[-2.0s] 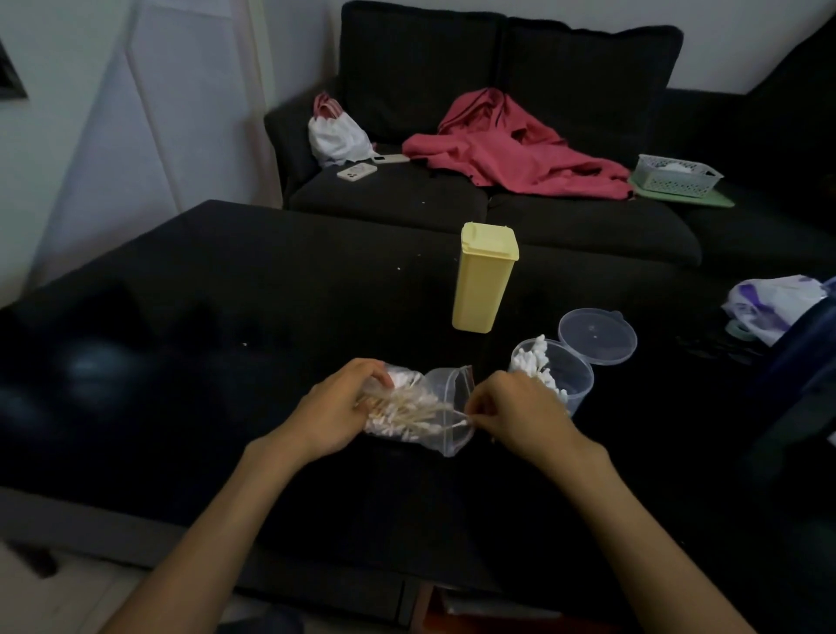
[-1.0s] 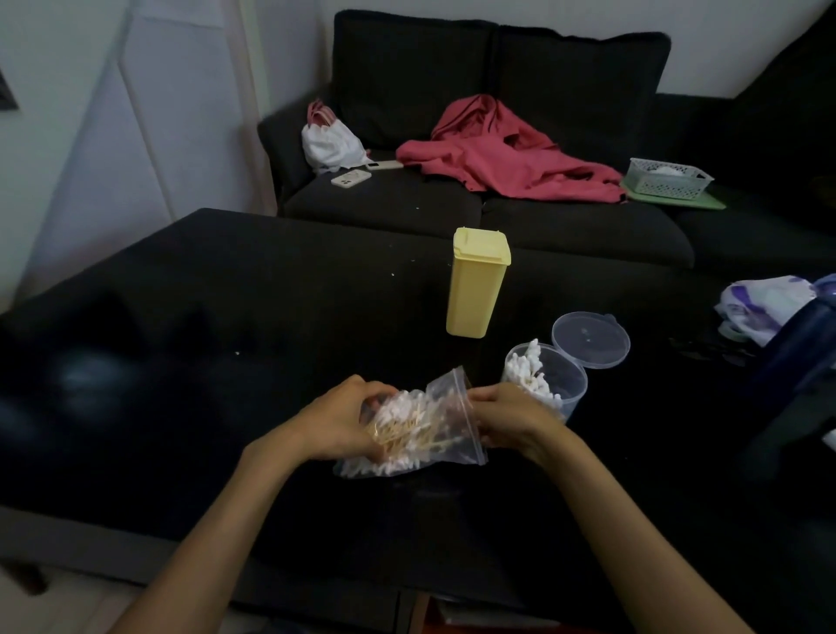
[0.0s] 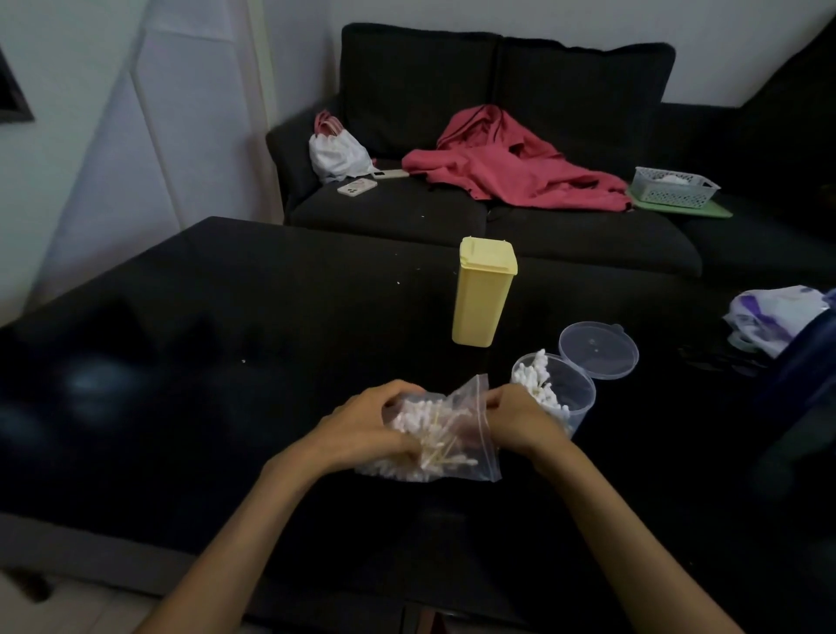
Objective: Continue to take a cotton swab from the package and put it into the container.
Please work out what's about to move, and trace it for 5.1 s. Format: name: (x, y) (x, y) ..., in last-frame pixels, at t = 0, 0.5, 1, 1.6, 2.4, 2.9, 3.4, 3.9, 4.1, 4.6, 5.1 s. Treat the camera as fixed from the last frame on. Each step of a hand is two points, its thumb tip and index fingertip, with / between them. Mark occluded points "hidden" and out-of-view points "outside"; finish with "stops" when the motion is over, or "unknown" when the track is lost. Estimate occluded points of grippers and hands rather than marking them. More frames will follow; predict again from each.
clear zip bag of cotton swabs: (428, 435) (434, 430) (431, 420) (423, 415) (424, 407) (412, 403) (419, 414) stops
bunch of cotton swabs: hidden hidden (470, 411) (468, 397) (475, 359) (483, 343) (554, 318) (581, 325) (601, 326) (627, 329) (592, 335)
single cotton swab: hidden hidden hidden hidden hidden hidden (517, 334) (546, 332) (527, 323) hidden hidden
left hand: (425, 453)/(437, 397) (426, 440)/(431, 403) (426, 419)/(421, 390) (425, 419)/(415, 389) (427, 403)/(411, 382) (413, 393)/(390, 380) (442, 353)/(418, 317) (535, 330)/(542, 335) (510, 315)/(505, 317) (602, 383)/(577, 368) (538, 277)/(556, 328)
right hand: (447, 423)/(452, 425) (446, 430)/(451, 434) (469, 416)/(460, 409) (465, 391)/(462, 380) (488, 353)/(482, 341) (499, 336)/(496, 323) (575, 318)/(571, 309) (603, 329)/(598, 323) (623, 330)/(618, 323) (652, 334)/(651, 327) (616, 338)/(606, 331)

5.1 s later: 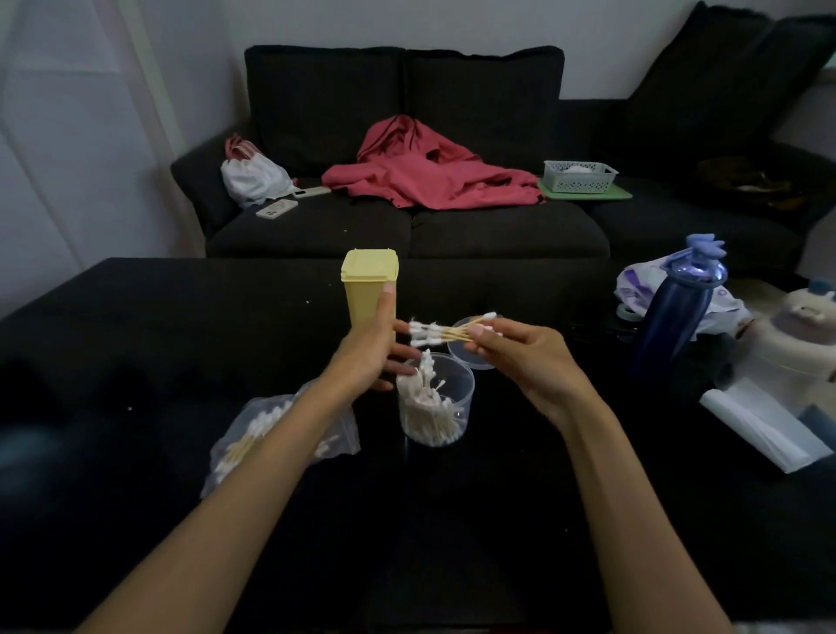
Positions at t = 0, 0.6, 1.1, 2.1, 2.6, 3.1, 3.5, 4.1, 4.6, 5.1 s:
clear zip bag of cotton swabs: (264, 434) (264, 434) (264, 434) (264, 434) (264, 434) (264, 434) (264, 434) (264, 434) (260, 447) (284, 458)
round clear container with hinged lid: (435, 401) (435, 401) (435, 401) (435, 403) (432, 404) (435, 406) (433, 405) (416, 400) stops
bunch of cotton swabs: (451, 332) (440, 350) (463, 347) (454, 399) (445, 402) (448, 410) hidden hidden hidden hidden
left hand: (390, 284)/(422, 329) (430, 324)/(426, 347) (437, 338)/(430, 341) (434, 399)/(411, 366) (429, 398)/(425, 360) (436, 409)/(447, 393) (428, 412)/(436, 401) (233, 409)/(239, 384) (275, 410)/(272, 407) (295, 459)/(288, 424)
right hand: (470, 332)/(463, 326) (444, 335)/(437, 340) (476, 343)/(472, 342) (442, 396)/(447, 383) (444, 389)/(443, 400) (454, 388)/(448, 401) (456, 395)/(452, 399) (327, 395)/(350, 383) (337, 427)/(339, 438) (358, 463)/(352, 469)

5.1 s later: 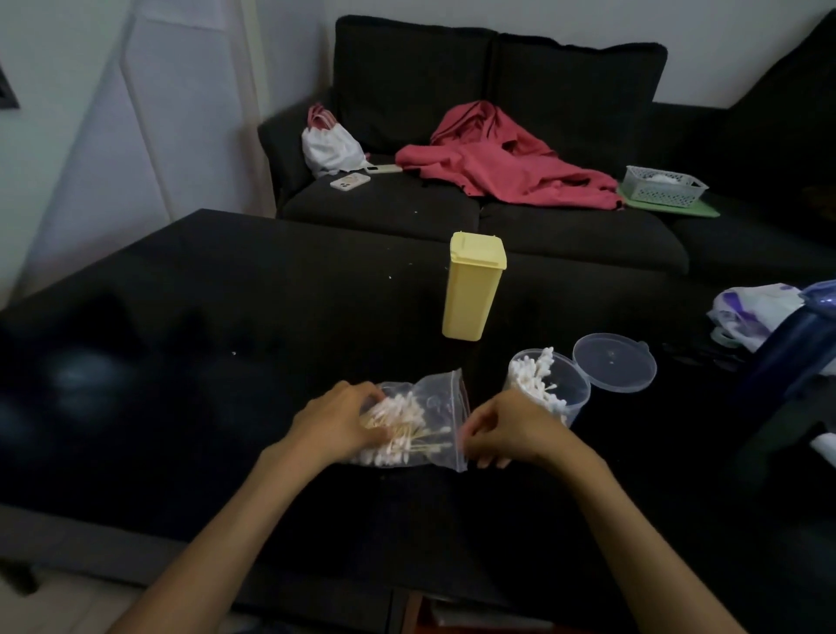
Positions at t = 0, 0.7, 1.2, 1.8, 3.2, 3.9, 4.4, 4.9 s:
clear zip bag of cotton swabs: (408, 425) (417, 418) (429, 421) (426, 417) (410, 390) (383, 392) stops
bunch of cotton swabs: hidden hidden hidden (458, 408) (475, 380) (529, 355) (567, 347) (600, 335)
left hand: (396, 427)/(386, 392) (406, 420)/(406, 391) (429, 435)/(421, 362) (426, 412)/(422, 380) (404, 391)/(378, 354) (497, 313)/(510, 361) (545, 310)/(548, 341) (569, 314)/(563, 342)
right hand: (460, 442)/(455, 447) (454, 417)/(456, 444) (433, 419)/(440, 419) (450, 416)/(447, 414) (487, 377)/(480, 369) (538, 353)/(533, 347) (583, 339)/(578, 336) (611, 336)/(612, 323)

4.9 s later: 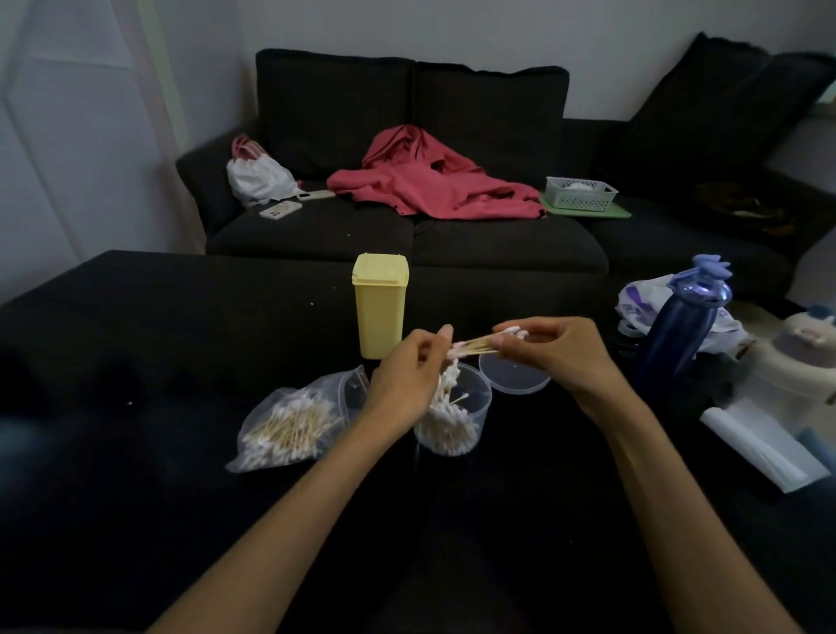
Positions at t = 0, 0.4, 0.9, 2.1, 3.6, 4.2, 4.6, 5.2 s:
clear zip bag of cotton swabs: (298, 424) (298, 424) (298, 424) (298, 424) (338, 459) (336, 453) (343, 451) (364, 458)
round clear container with hinged lid: (452, 410) (449, 410) (448, 411) (448, 413) (370, 417) stops
bunch of cotton swabs: (483, 342) (479, 380) (466, 400) (466, 404) hidden hidden hidden hidden
bunch of cotton swabs: hidden hidden hidden hidden hidden hidden (363, 433) (384, 440)
left hand: (452, 326)/(455, 353) (444, 407)/(440, 391) (445, 408)/(440, 397) (442, 406)/(441, 395) (316, 462)/(329, 432) (335, 430)/(339, 431) (334, 429)/(339, 423) (361, 447)/(351, 422)
right hand: (490, 343)/(492, 331) (473, 377)/(466, 367) (462, 407)/(456, 400) (477, 407)/(467, 405) (368, 453)/(379, 477) (341, 444)/(348, 458) (354, 444)/(366, 439) (385, 446)/(385, 436)

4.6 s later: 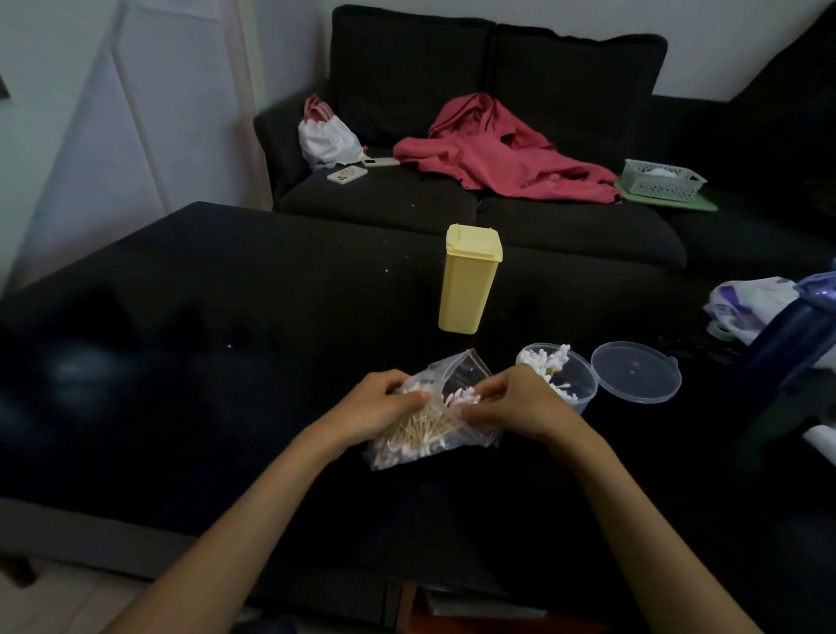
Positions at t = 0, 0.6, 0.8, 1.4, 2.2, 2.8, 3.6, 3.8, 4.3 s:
clear zip bag of cotton swabs: (428, 416) (448, 426) (448, 422) (446, 416) (445, 408) (435, 394) (419, 395) (406, 395) (379, 390)
bunch of cotton swabs: (457, 401) (478, 411) (480, 416) (478, 403) (474, 391) (487, 364) (502, 339) (509, 337) (572, 320)
left hand: (427, 394)/(429, 389) (450, 415)/(438, 390) (447, 409)/(438, 389) (446, 403)/(442, 389) (464, 383)/(461, 382) (441, 370)/(445, 372) (419, 371)/(409, 367) (426, 377)/(380, 348) (541, 285)/(527, 320)
right hand: (450, 411)/(458, 408) (479, 417)/(477, 407) (481, 418)/(479, 409) (470, 406)/(472, 399) (467, 397)/(455, 381) (495, 364)/(488, 355) (520, 336)/(515, 325) (527, 332)/(522, 323) (586, 315)/(586, 306)

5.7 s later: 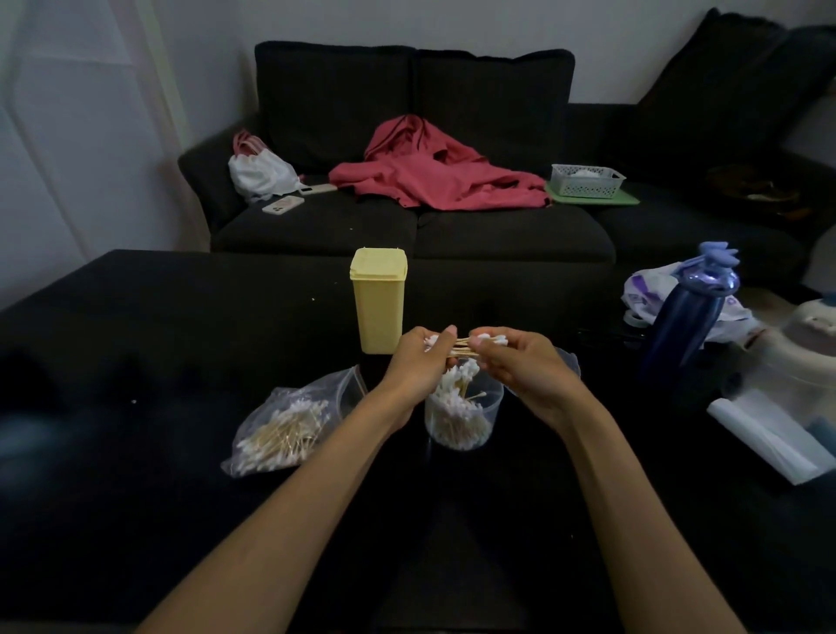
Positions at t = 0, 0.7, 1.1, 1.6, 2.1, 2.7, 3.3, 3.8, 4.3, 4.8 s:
bunch of cotton swabs: (464, 345) (467, 342) (472, 344) (478, 345) (500, 357) (472, 387) (478, 396) (476, 403) (474, 402) hidden
left hand: (454, 321)/(456, 339) (452, 315)/(461, 336) (462, 317)/(465, 339) (476, 324)/(472, 341) (455, 396)/(447, 356) (468, 408)/(445, 380) (471, 409)/(443, 369) (469, 411)/(474, 385) (463, 403)/(464, 384) (280, 386)/(292, 369)
right hand: (470, 340)/(465, 335) (474, 321)/(464, 336) (481, 336)/(470, 337) (484, 347)/(483, 341) (505, 345)/(500, 342) (473, 395)/(466, 380) (481, 395)/(473, 393) (486, 398)/(476, 402) (486, 391)/(478, 394) (393, 400)/(383, 386)

